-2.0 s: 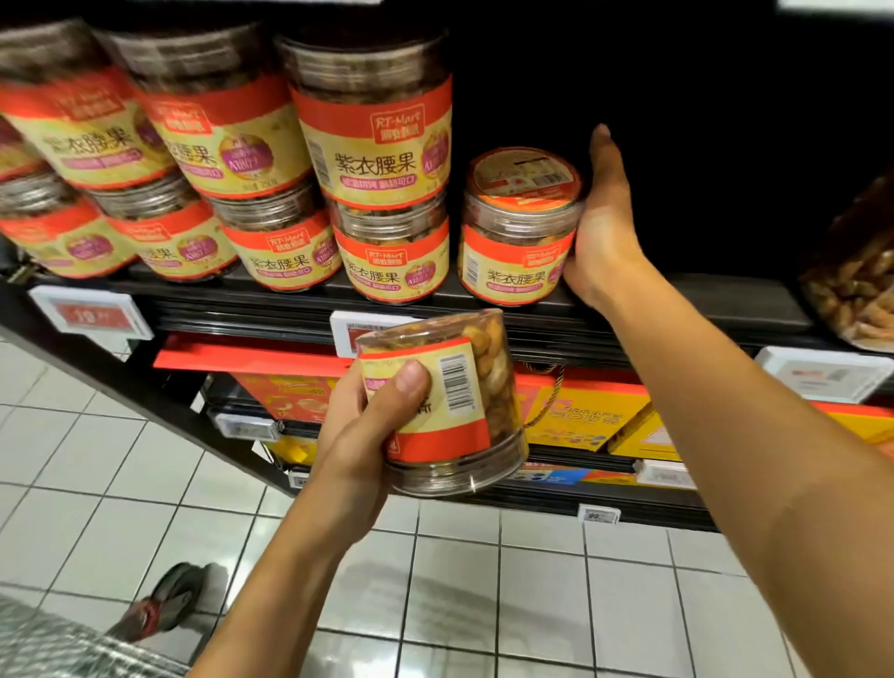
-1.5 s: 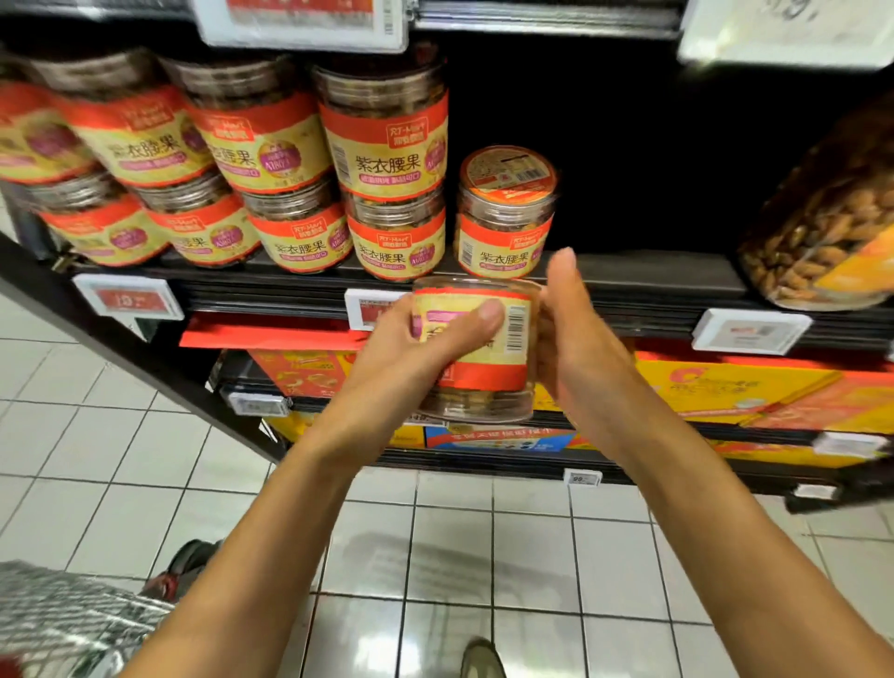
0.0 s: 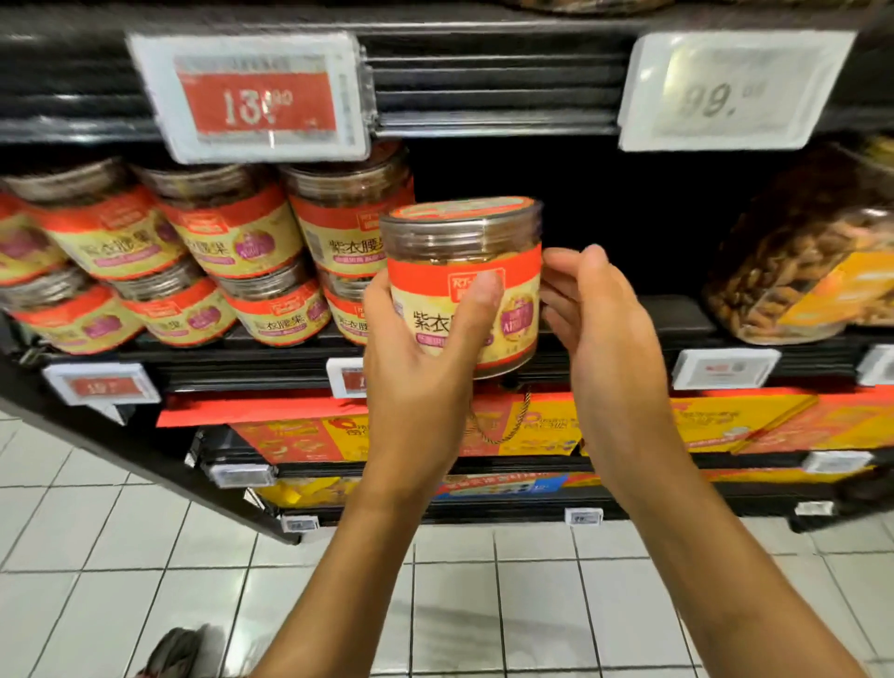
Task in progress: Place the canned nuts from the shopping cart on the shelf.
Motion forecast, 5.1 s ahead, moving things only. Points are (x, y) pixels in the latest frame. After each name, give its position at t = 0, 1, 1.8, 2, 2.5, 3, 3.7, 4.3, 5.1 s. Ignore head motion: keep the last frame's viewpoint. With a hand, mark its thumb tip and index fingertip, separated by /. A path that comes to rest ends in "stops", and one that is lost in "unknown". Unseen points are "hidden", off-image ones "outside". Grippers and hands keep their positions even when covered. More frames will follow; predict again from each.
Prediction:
cashew jar with red and yellow label: (464, 287) (489, 206) (482, 210) stops
cashew jar with red and yellow label: hidden hidden hidden hidden hidden outside outside hidden (563, 494)
left hand: (500, 285)/(439, 255) (445, 262)/(444, 221) outside unknown
right hand: (574, 258)/(511, 257) (550, 242)/(532, 214) (21, 662)/outside unknown

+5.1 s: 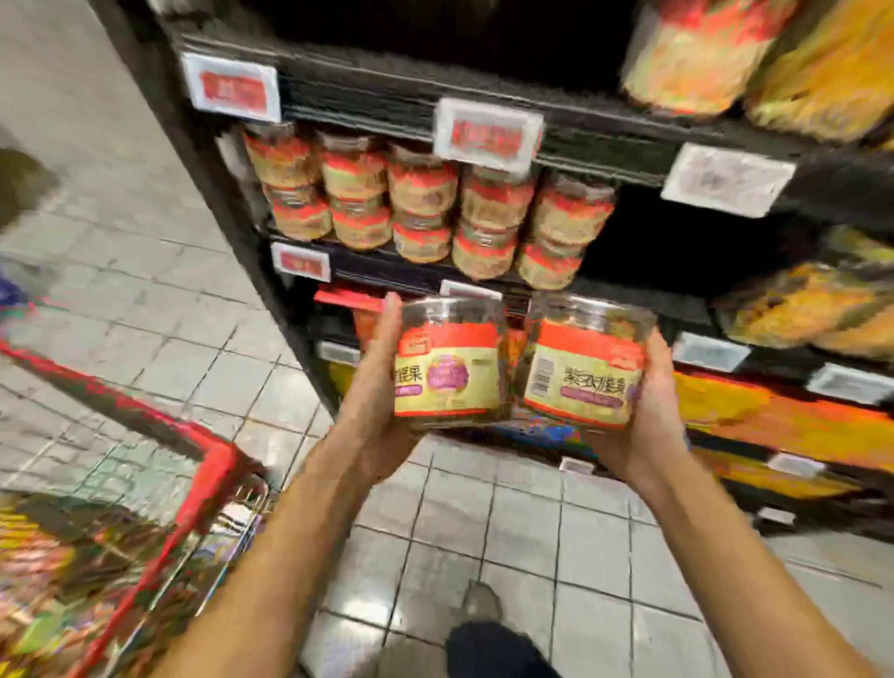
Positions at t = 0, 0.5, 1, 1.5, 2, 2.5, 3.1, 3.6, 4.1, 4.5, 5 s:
cashew jar with red and yellow label: (448, 361) (644, 284) (643, 264) (677, 261) (677, 261) (677, 261) (642, 283) (628, 278) (617, 272) stops
cashew jar with red and yellow label: (584, 361) (729, 344) (709, 338) (689, 324) (682, 321) (673, 236) (668, 230) (653, 227) stops
left hand: (418, 305)/(491, 327) (663, 249)/(635, 254) (666, 268)/(616, 228) (701, 313)/(679, 292) (678, 292)/(654, 278) (623, 206)/(643, 191) (628, 243)/(625, 223) (620, 265)/(609, 239) (511, 337)/(537, 341) outside outside
right hand: (650, 322)/(577, 321) (779, 323)/(727, 308) (748, 322)/(715, 311) (736, 304)/(672, 294) (777, 345)/(707, 323) (754, 235)/(705, 227) (704, 258)/(670, 253) (684, 247)/(660, 246) (605, 325)/(577, 331) (33, 643)/outside outside

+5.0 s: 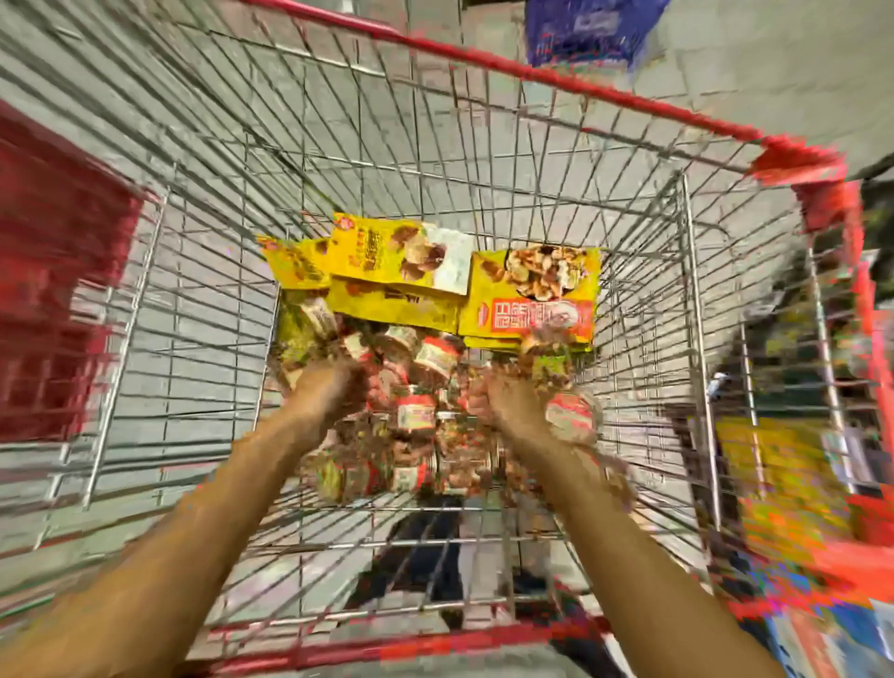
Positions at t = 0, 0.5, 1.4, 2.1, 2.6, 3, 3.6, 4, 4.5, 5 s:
cashew jar with red and yellow label: (346, 475) (346, 475) (351, 462) outside outside outside outside outside stops
cashew jar with red and yellow label: (415, 412) (415, 416) (461, 399) outside outside outside outside outside outside hidden
left hand: (363, 365)/(377, 382) (435, 406)/(391, 406) (370, 482)/(362, 447) outside outside outside outside outside outside unknown
right hand: (485, 371)/(467, 391) (471, 413)/(463, 422) (500, 353)/(453, 372) outside outside outside outside outside unknown

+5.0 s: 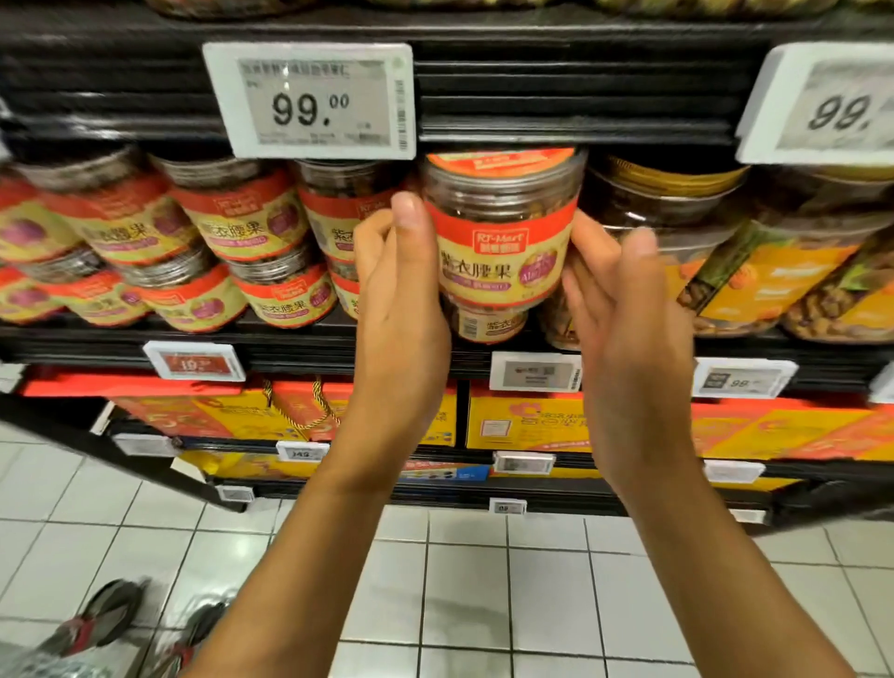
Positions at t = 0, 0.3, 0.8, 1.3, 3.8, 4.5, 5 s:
cashew jar with red and yellow label: (486, 322) (486, 322) (494, 315) (475, 297) hidden hidden hidden
cashew jar with red and yellow label: (501, 231) (493, 225) (482, 209) stops
left hand: (398, 199)/(461, 186) (422, 264)/(442, 230) (445, 274)/(444, 237) (444, 297)/(443, 267) outside outside outside
right hand: (615, 243)/(551, 208) (563, 263)/(508, 260) (545, 276)/(505, 270) (518, 264)/(475, 276) outside outside outside

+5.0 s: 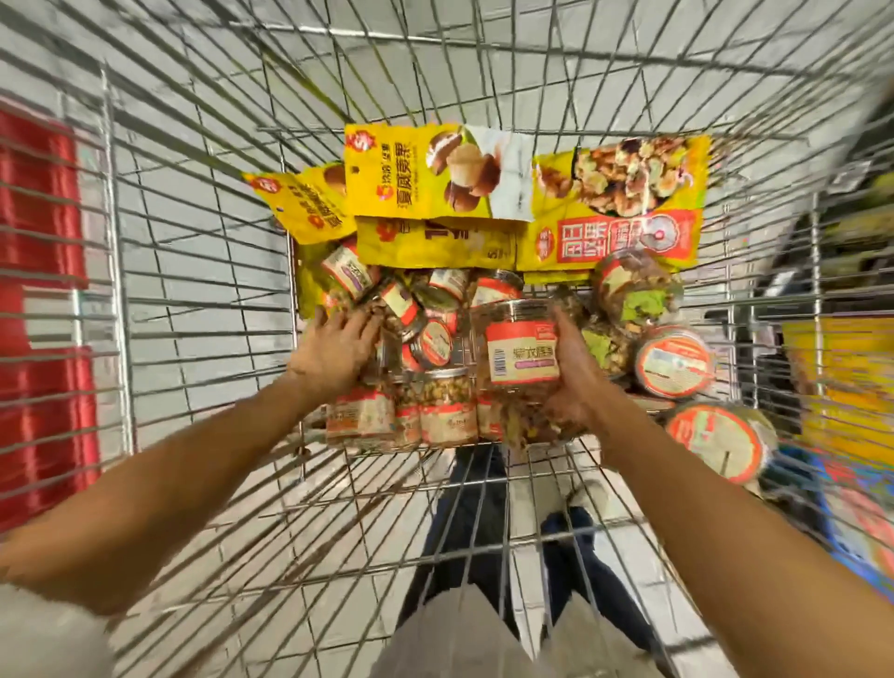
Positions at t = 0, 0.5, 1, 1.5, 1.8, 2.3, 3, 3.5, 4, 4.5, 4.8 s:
cashew jar with red and yellow label: (356, 350) hidden hidden outside outside outside outside outside stops
cashew jar with red and yellow label: (517, 345) outside outside outside outside outside outside outside outside outside outside
right hand: (560, 303)/(503, 331) outside outside outside outside outside outside outside outside outside outside

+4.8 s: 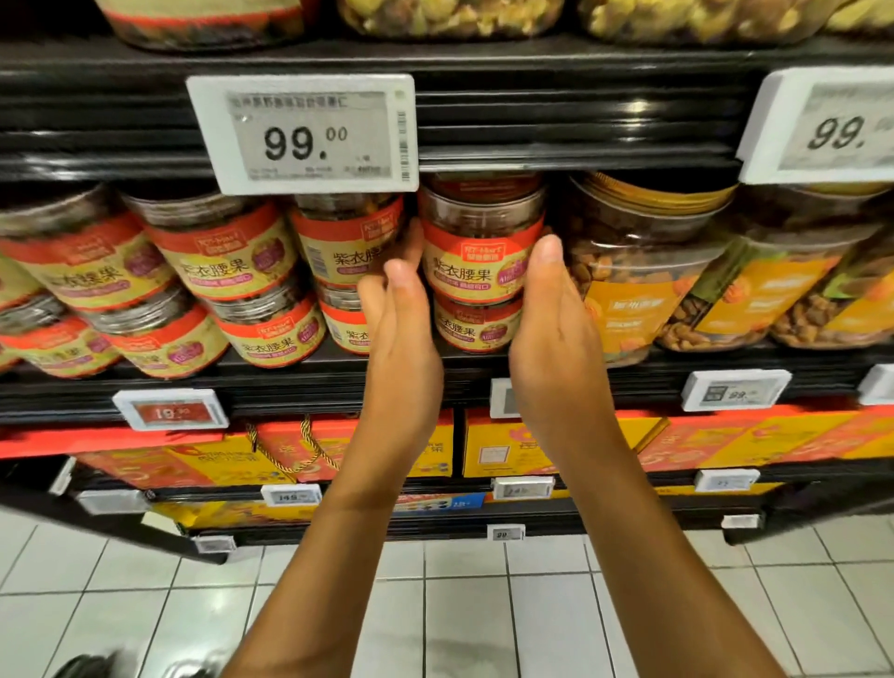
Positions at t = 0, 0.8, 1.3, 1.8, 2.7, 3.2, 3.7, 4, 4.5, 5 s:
left hand: (393, 253)/(426, 218) (296, 374)/(351, 358) unknown
right hand: (539, 256)/(512, 237) (520, 330)/(454, 347) unknown

